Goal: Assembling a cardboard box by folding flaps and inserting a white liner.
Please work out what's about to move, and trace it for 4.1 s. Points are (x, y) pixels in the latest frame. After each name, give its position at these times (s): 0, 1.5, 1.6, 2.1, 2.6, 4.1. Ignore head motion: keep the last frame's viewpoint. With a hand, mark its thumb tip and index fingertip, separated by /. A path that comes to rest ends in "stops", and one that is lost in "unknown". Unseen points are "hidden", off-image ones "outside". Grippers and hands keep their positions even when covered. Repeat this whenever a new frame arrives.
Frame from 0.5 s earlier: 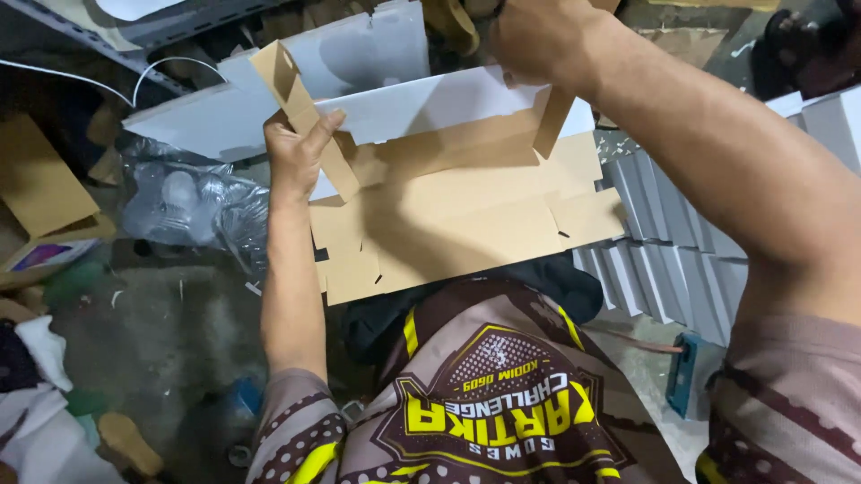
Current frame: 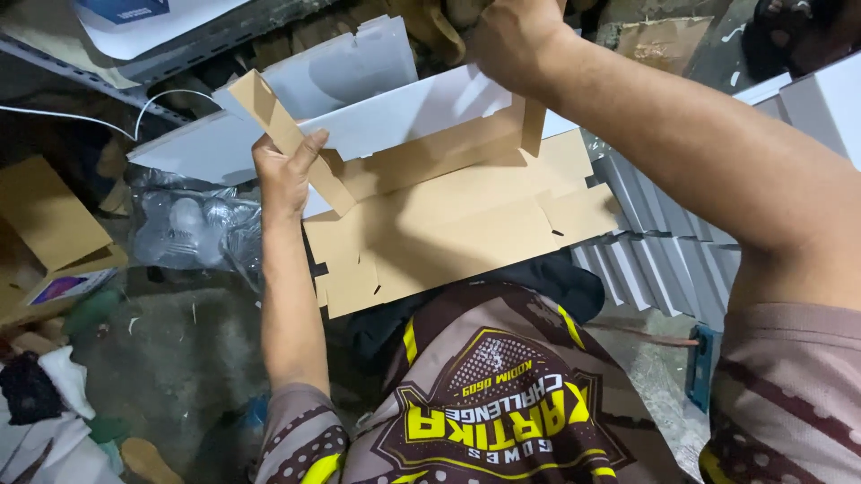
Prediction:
brown and white cardboard box blank: (437, 177) (410, 174) (408, 175) (408, 180) (414, 178) (430, 178)
left hand: (332, 124)/(315, 118) (302, 97)/(300, 89) (302, 99)/(300, 91) (300, 101)/(298, 92) (304, 107)/(299, 92) (233, 111)/(214, 90)
right hand: (504, 58)/(509, 62) (409, 44)/(411, 42) (404, 35)/(415, 46) (408, 40)/(417, 55) (375, 52)/(386, 51) (408, 96)/(430, 72)

